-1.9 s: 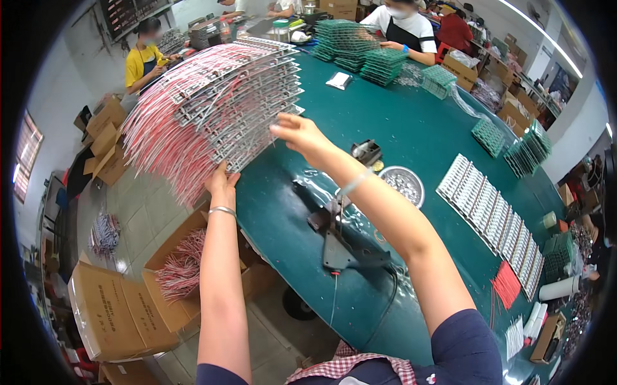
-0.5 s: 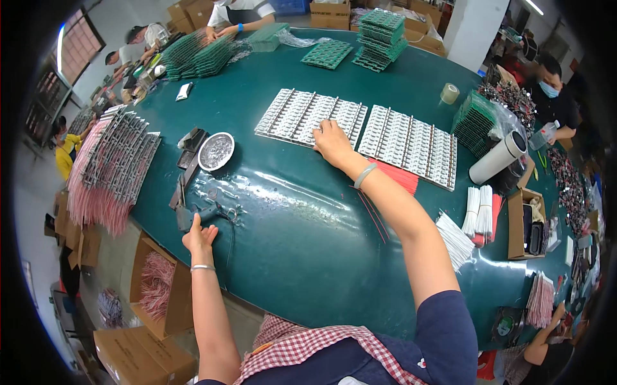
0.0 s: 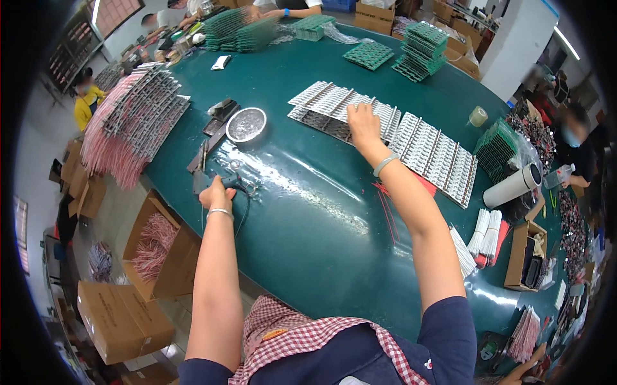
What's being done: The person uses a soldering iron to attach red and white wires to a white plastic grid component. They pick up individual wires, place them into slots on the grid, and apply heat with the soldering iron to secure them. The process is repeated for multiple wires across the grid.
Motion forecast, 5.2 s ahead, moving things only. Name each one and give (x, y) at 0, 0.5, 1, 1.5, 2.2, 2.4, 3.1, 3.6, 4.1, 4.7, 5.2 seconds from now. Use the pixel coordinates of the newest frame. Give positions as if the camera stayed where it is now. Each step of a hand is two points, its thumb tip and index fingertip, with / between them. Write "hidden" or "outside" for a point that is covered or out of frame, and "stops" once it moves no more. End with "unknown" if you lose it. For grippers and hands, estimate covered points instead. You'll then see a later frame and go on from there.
dark green soldering gun: (205, 180) (203, 183) (184, 208) (161, 234) (219, 223) (247, 225) (256, 233) (249, 233) (250, 230) (306, 276) (324, 275)
white plastic grid panel: (344, 109) (325, 187) (308, 265) (307, 250) (306, 238) stops
small bunch of red wires: hidden hidden hidden hidden hidden hidden (385, 188) (428, 205) (408, 244) (388, 261) (389, 261)
left hand: (218, 175)/(221, 184) (215, 171)/(221, 178) (180, 208)/(186, 208) (158, 235)/(166, 204) (220, 235)/(225, 218) (250, 243)/(252, 226) (264, 250)/(261, 231) (261, 244)/(259, 227) (261, 240)/(259, 223) (312, 293)/(308, 280) (328, 292)/(323, 287)
right hand: (354, 119)/(353, 113) (359, 215)/(355, 208) (301, 298)/(310, 283) (276, 276)/(277, 250) (365, 231)/(378, 210) (391, 203)/(398, 186) (397, 195)/(396, 192) (397, 230)/(392, 227) (391, 246)/(386, 240) (376, 256)/(374, 249) (373, 260)/(374, 249)

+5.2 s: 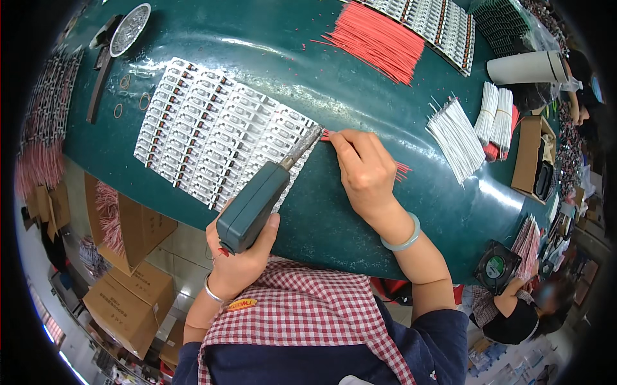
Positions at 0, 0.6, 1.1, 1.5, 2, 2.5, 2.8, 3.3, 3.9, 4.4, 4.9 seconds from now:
dark green soldering gun: (255, 202) (258, 203) (259, 203) (259, 205) (262, 203) (231, 205) (231, 207) (249, 215) (243, 220) (243, 223) (252, 223)
small bunch of red wires: (366, 151) (365, 152) (365, 152) (365, 152) (365, 152) (366, 153) (364, 152) (360, 157) (360, 158) (357, 164) (356, 164)
left hand: (276, 219)/(267, 211) (277, 217)/(268, 209) (275, 217)/(269, 207) (276, 218)/(269, 209) (279, 216)/(272, 208) (264, 221)/(253, 203) (263, 222)/(254, 202) (269, 227)/(262, 218) (265, 230)/(258, 218) (264, 232)/(255, 219) (266, 234)/(261, 226)
right hand: (341, 151)/(338, 134) (340, 150)/(337, 135) (339, 149)/(337, 135) (340, 151)/(336, 135) (340, 150)/(336, 135) (339, 148)/(336, 135) (339, 148)/(336, 135) (335, 156)/(333, 143) (334, 157)/(331, 143) (332, 164)/(329, 150) (330, 164)/(327, 150)

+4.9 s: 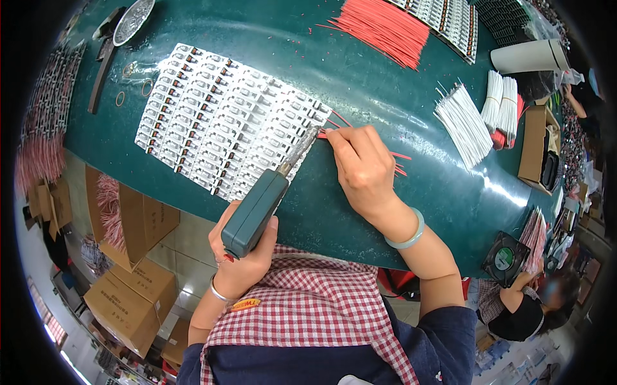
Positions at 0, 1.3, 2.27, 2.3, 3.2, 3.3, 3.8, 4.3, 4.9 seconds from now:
dark green soldering gun: (256, 209) (255, 219) (245, 228) (245, 228) (239, 234) (239, 235) (247, 233) (237, 241) (249, 233)
small bunch of red wires: (364, 147) (360, 153) (357, 161) (357, 161) (356, 161) (355, 166) stops
left hand: (271, 220)/(266, 211) (267, 230)/(261, 221) (261, 236)/(254, 224) (262, 236)/(254, 224) (258, 240)/(250, 227) (257, 242)/(250, 229) (260, 244)/(254, 233) (254, 247)/(248, 236) (261, 243)/(257, 232)
right hand: (338, 147)/(334, 132) (335, 154)/(330, 141) (331, 163)/(327, 149) (331, 163)/(327, 149) (330, 162)/(326, 151) (329, 167)/(324, 157) (325, 172)/(320, 159) stops

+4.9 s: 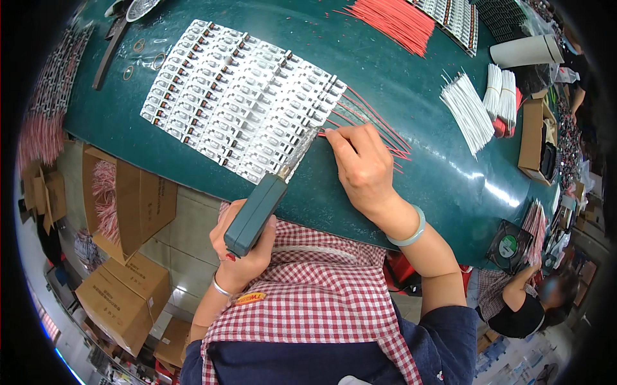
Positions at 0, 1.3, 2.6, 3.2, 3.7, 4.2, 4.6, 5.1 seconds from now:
dark green soldering gun: (256, 211) (250, 220) (246, 229) (240, 233) (241, 236) (246, 235) (234, 237) (246, 216)
small bunch of red wires: (364, 143) (362, 147) (357, 151) (357, 151) (355, 155) (355, 154) (355, 153) (360, 137)
left hand: (268, 222)/(265, 209) (263, 230)/(258, 217) (259, 237)/(255, 225) (257, 240)/(251, 227) (256, 242)/(250, 229) (258, 240)/(254, 232) (254, 242)/(246, 229) (264, 225)/(257, 210)
right hand: (338, 147)/(333, 132) (334, 154)/(329, 141) (328, 164)/(323, 151) (328, 164)/(323, 150) (325, 170)/(320, 158) (324, 170)/(320, 157) (323, 163)/(318, 158) (339, 135)/(342, 132)

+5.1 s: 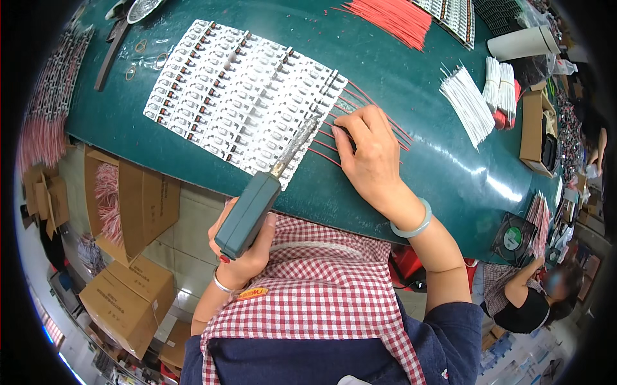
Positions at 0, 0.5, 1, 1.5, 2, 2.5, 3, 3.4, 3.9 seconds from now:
dark green soldering gun: (251, 212) (255, 202) (263, 196) (244, 196) (233, 196) (210, 187) (196, 194) (187, 209) (214, 231)
small bunch of red wires: hidden hidden hidden hidden (366, 13) (354, 10) (355, 25) (404, 85) (349, 173)
left hand: (268, 220)/(261, 205) (272, 213)/(265, 198) (276, 208)/(272, 195) (269, 209)/(259, 192) (259, 207)/(249, 188) (240, 197)/(230, 177) (228, 198)/(220, 182) (220, 228)/(205, 195) (241, 243)/(226, 220)
right hand: (341, 129)/(344, 126) (341, 121)/(344, 117) (338, 121)/(345, 118) (339, 125)/(344, 121) (368, 20)/(370, 16) (360, 15)/(362, 11) (349, 49)/(343, 42) (370, 84)/(360, 78) (326, 166)/(322, 158)

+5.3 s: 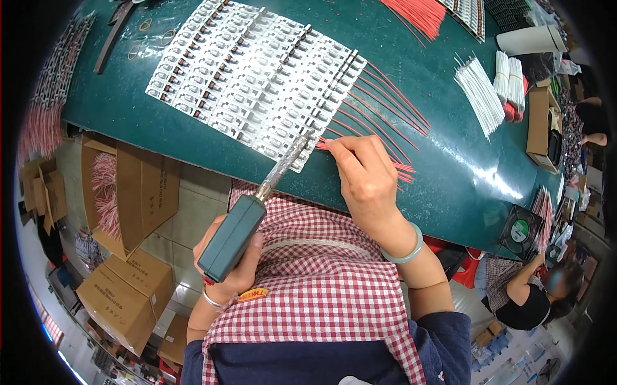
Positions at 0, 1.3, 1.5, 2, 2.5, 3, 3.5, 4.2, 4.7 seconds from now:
dark green soldering gun: (234, 234) (191, 210) (200, 225) (238, 234) (228, 241) (228, 242) (238, 243) (229, 251) (232, 248)
small bunch of red wires: (366, 158) (365, 157) (368, 161) (360, 169) (360, 168) (359, 168) (353, 175) (353, 176) (349, 182)
left hand: (255, 239)/(246, 224) (213, 245)/(223, 207) (234, 248)/(225, 214) (262, 246)/(252, 232) (260, 255)/(248, 235) (257, 254)/(248, 237) (258, 256)/(248, 241) stops
right hand: (341, 160)/(335, 142) (341, 158)/(336, 141) (344, 156)/(341, 145) (335, 167)/(332, 153) (334, 169)/(331, 151) (333, 163)/(332, 152) (325, 174)/(323, 159) (327, 175)/(323, 159) (324, 178)/(321, 166)

